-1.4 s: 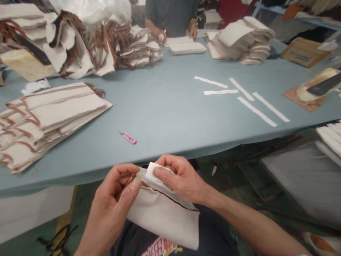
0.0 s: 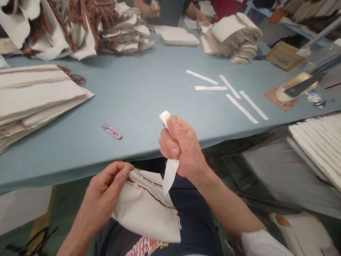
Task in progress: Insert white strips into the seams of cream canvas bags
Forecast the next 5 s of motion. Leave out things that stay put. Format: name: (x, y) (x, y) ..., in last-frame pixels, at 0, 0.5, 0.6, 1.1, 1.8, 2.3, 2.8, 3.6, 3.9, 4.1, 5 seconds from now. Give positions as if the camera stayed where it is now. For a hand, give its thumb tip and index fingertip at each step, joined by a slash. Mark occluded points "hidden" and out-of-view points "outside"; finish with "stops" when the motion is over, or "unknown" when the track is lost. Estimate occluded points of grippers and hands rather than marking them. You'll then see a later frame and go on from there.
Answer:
cream canvas bag with brown trim: (147, 206) (154, 201) (156, 208) (156, 208) (156, 208) (156, 208) (153, 209) (154, 212) (151, 202) (143, 210) (131, 189)
white fabric strip: (172, 160) (150, 155) (154, 159) (142, 172) (140, 171) (149, 157) (132, 164) (137, 177) (148, 163) (143, 183) (142, 224)
left hand: (133, 168)/(132, 179) (152, 158)/(142, 142) (150, 164)/(140, 143) (142, 167)/(150, 177) (152, 180)/(145, 204) (142, 176)/(143, 178) (138, 172)/(146, 173) (141, 178)/(140, 199) (97, 178)/(121, 183) (95, 183)/(111, 200) (114, 174)/(118, 189)
right hand: (161, 111)/(161, 131) (146, 87)/(144, 109) (152, 90)/(151, 112) (162, 122)/(158, 143) (135, 177)/(137, 178) (144, 157)/(145, 162) (141, 165)/(135, 163) (133, 178)/(140, 178) (140, 163)/(150, 166) (139, 177)/(145, 181) (118, 213)/(144, 206)

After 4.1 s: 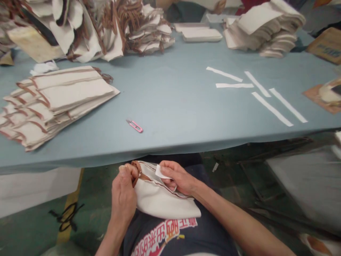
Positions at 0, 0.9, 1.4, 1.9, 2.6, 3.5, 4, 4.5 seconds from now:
cream canvas bag with brown trim: (163, 196) (154, 175) (158, 183) (154, 183) (150, 181) (151, 185) (147, 189) (150, 194)
white fabric strip: (162, 173) (173, 202) (154, 168) (152, 168) (151, 166) (155, 168) (152, 173) (151, 179)
left hand: (125, 165)/(134, 184) (141, 159)/(142, 174) (145, 156)/(149, 171) (142, 158)/(152, 170) (141, 163)/(146, 169) (144, 166)/(149, 171) (140, 172)/(143, 177) (146, 170)/(147, 178)
right hand: (160, 167)/(163, 173) (157, 187)/(170, 190) (154, 163)/(162, 170) (153, 163)/(158, 171) (150, 160)/(155, 168) (150, 164)/(154, 169) (145, 172)/(155, 177) (145, 173)/(156, 177)

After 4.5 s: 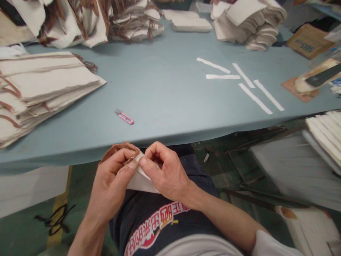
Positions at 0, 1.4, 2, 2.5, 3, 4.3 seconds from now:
cream canvas bag with brown trim: (143, 181) (151, 185) (158, 186) (157, 186) (160, 189) (161, 190)
white fabric strip: (143, 166) (142, 194) (147, 194) (144, 196) (149, 196) (153, 203)
left hand: (137, 159)/(139, 167) (127, 164)/(132, 174) (135, 160)/(136, 173) (145, 160)/(129, 174) (139, 161)/(141, 171) (125, 167)/(135, 167)
right hand: (137, 161)/(148, 165) (132, 159)/(135, 163) (140, 152)/(146, 158) (147, 155)/(148, 160) (148, 164)/(152, 159) (141, 167)/(151, 167)

